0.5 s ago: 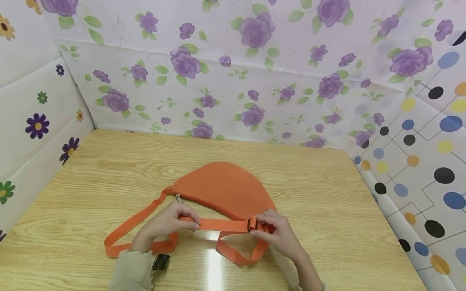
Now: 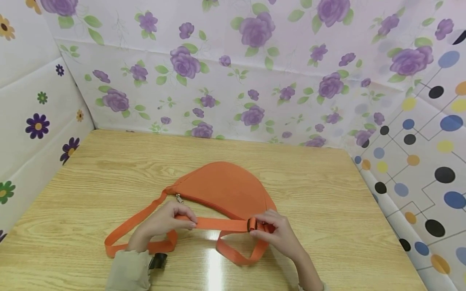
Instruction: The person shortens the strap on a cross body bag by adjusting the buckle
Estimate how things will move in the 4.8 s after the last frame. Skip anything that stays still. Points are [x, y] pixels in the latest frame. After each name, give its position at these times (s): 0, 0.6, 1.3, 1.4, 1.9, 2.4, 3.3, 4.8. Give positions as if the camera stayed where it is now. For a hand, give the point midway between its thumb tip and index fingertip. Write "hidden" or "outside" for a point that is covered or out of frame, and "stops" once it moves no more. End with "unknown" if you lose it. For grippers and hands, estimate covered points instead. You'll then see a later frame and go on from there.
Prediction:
orange crossbody bag strap: [219, 225] [218, 224] [216, 224] [216, 224] [215, 225] [214, 222] [212, 228] [209, 239]
left hand: [194, 222] [190, 221] [187, 221] [187, 221] [185, 222] [184, 220] [181, 224] [175, 236]
right hand: [248, 226] [247, 225] [247, 227] [247, 227] [246, 230] [245, 222] [245, 231] [248, 237]

